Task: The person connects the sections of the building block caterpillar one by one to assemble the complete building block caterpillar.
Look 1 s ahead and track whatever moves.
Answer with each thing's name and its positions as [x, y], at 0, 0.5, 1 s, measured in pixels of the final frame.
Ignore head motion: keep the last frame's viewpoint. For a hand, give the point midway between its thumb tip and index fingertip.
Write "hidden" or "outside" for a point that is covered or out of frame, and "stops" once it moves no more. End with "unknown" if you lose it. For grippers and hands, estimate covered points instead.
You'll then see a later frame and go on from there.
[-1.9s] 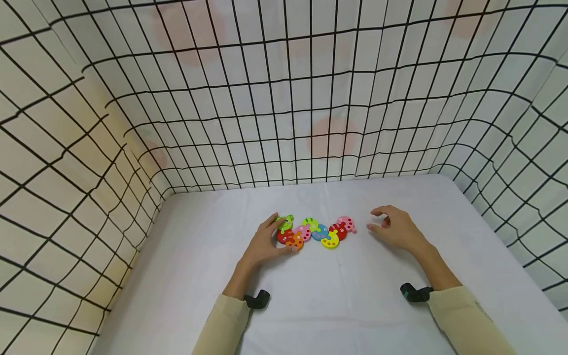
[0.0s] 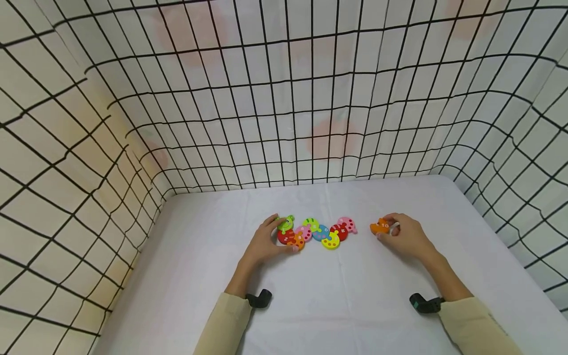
orange caterpillar block: [380, 228] [361, 229] [358, 231]
right hand: [383, 227] [365, 229] [362, 231]

